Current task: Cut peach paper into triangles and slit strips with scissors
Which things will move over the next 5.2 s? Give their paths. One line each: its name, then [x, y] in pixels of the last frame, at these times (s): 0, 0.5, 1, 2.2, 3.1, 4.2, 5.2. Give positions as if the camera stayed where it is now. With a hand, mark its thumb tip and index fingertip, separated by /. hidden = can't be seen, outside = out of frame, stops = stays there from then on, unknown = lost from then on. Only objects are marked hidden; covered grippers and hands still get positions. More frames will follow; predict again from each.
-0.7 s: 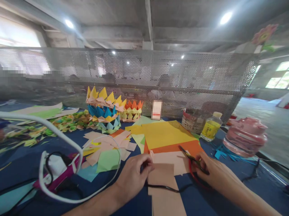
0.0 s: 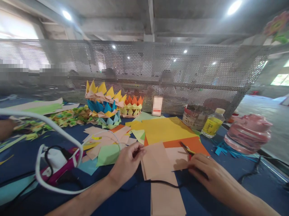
red and yellow scissors: [191, 154] [194, 159] [193, 159] [184, 147] stops
stack of peach paper squares: [156, 162] [156, 161] [154, 160] [154, 160] [154, 160] [155, 160] [146, 149]
thin stack of peach paper squares: [167, 199] [167, 199] [167, 199] [167, 199] [167, 199] [166, 196] [169, 158]
black cable: [160, 182] [160, 182] [161, 185] hidden outside stops
left hand: [145, 148]/[144, 154] [145, 156]/[148, 147] [161, 204]/[152, 192] outside [130, 165]/[135, 161] [150, 156]/[145, 153] [138, 139]/[139, 144]
right hand: [190, 166]/[188, 169] [197, 159]/[200, 162] [196, 160]/[199, 161] [186, 155]/[184, 155] [172, 155]/[170, 158] [171, 177]/[175, 171] [176, 155]/[178, 157]

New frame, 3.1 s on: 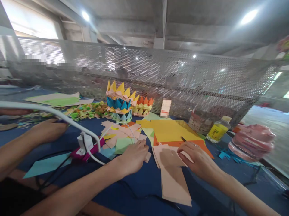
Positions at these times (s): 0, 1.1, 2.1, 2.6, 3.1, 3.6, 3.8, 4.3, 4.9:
red and yellow scissors: [186, 142] [186, 142] [186, 142] [186, 142] [186, 142] [186, 142] [186, 142] [186, 142] [194, 150]
stack of peach paper squares: [163, 156] [164, 156] [156, 146] [156, 153] [156, 157] [156, 159] [158, 161] [165, 160] [172, 173]
thin stack of peach paper squares: [175, 185] [175, 184] [178, 154] [178, 155] [174, 160] [171, 162] [171, 162] [170, 160] hidden
small peach paper offcut: [147, 157] hidden hidden hidden hidden hidden hidden [138, 146] [138, 146]
left hand: [143, 157]/[146, 155] [160, 151]/[156, 149] [150, 136]/[150, 140] [151, 140]/[152, 144] [155, 143]/[154, 147] [159, 143]/[157, 148] [163, 145]/[160, 150] [165, 152]/[162, 153] [170, 167]/[167, 165]
right hand: [180, 152]/[178, 155] [178, 171]/[181, 167] [183, 153]/[185, 156] [182, 153]/[181, 152] [180, 156]/[180, 158] [176, 160]/[176, 159] [176, 160]/[177, 162] [180, 153]/[180, 157] [196, 150]/[195, 147]

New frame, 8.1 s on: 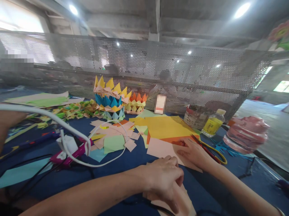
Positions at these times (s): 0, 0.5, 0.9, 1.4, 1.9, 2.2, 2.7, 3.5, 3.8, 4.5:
long peach paper strip: [173, 152] [173, 152] [173, 152] [175, 153] [176, 147] [175, 148] [175, 143] [173, 140] [175, 140] [173, 146]
stack of peach paper squares: [174, 197] [173, 197] [169, 197] [159, 181] [147, 166] stops
peach paper square: hidden hidden hidden hidden hidden hidden hidden hidden [146, 162] [148, 150]
left hand: outside/[179, 186] [178, 208]/[180, 186] [170, 204]/[181, 184] [159, 175]/[162, 168] [150, 160]/[157, 144] [151, 165]/[146, 153] [149, 169]/[147, 155] [151, 169]/[148, 155] [150, 168]/[148, 156] [146, 140]/[150, 138]
right hand: [180, 150]/[177, 143] [180, 149]/[177, 145] [180, 150]/[177, 145] [181, 147]/[179, 141] [183, 141]/[184, 142] [182, 142]/[184, 146] [183, 141]/[181, 143] [181, 142]/[179, 141] [183, 140]/[182, 141] [179, 142]/[179, 146]

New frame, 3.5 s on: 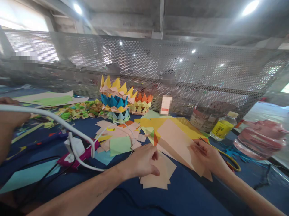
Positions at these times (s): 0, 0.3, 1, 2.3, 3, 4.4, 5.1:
long peach paper strip: [182, 144] [185, 144] [183, 151] [182, 163] [184, 163] [185, 172] [184, 173]
peach paper square: hidden [155, 167] [157, 154] [166, 159] [168, 159] [168, 167] [168, 167]
left hand: [160, 175]/[157, 160] [159, 174]/[157, 160] [155, 144]/[158, 141] [173, 161]/[169, 146] unknown
right hand: [191, 146]/[188, 145] [193, 144]/[192, 145] [190, 147]/[188, 150] [178, 162]/[180, 164] [184, 156]/[183, 159] [182, 155]/[183, 161] [183, 156]/[183, 162]

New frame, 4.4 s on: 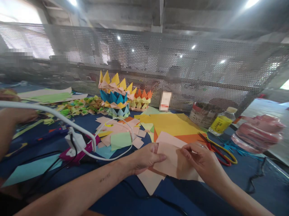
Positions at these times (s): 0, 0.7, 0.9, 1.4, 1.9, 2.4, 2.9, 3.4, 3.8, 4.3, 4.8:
long peach paper strip: [184, 164] [183, 165] [184, 165] [184, 166] [185, 172] stops
peach paper square: [168, 160] [168, 160] [168, 161] [168, 162] [168, 169] [167, 169] [166, 167] stops
left hand: [174, 159]/[175, 156] [174, 161]/[176, 158] [174, 162]/[177, 159] [174, 163]/[177, 162] [178, 169]/[180, 163] [176, 166]/[178, 162] [175, 163]/[176, 162] [175, 165]/[176, 162] [177, 165]/[178, 159] [176, 165]/[179, 159] [173, 160]/[166, 168]
right hand: [181, 149]/[182, 155] [182, 149]/[182, 155] [181, 148]/[182, 155] [181, 150]/[183, 157] [179, 153]/[180, 159] [179, 152]/[180, 159] [176, 154]/[180, 160] [177, 155]/[180, 161] [178, 156]/[180, 161] [177, 155]/[179, 159] [180, 152]/[182, 158]

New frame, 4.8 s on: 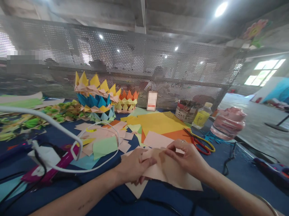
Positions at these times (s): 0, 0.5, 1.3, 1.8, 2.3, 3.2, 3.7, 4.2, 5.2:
red and yellow scissors: [198, 141] [197, 141] [178, 152] [172, 155] [172, 158] [171, 158] [171, 157] [169, 157] [169, 158]
long peach paper strip: [172, 169] [159, 136] [143, 121] [152, 122] [156, 124] [157, 126] [156, 126] [154, 131] [151, 134]
peach paper square: [154, 165] [143, 141] [130, 131] [137, 134] [139, 136] [139, 137] [139, 137] [140, 139] [141, 139]
left hand: [159, 157]/[153, 166] [145, 138]/[142, 151] [136, 128]/[137, 131] [142, 129]/[145, 137] [145, 132]/[147, 137] [146, 132]/[147, 142] [146, 133]/[147, 141] [149, 135]/[149, 140] [149, 136]/[150, 142]
right hand: [165, 149]/[167, 154] [201, 143]/[198, 138] [171, 148]/[168, 152] [164, 151]/[165, 157] [163, 155]/[165, 158] [161, 154]/[164, 158] [160, 157]/[164, 158] [161, 156]/[166, 161] [160, 158]/[162, 157]

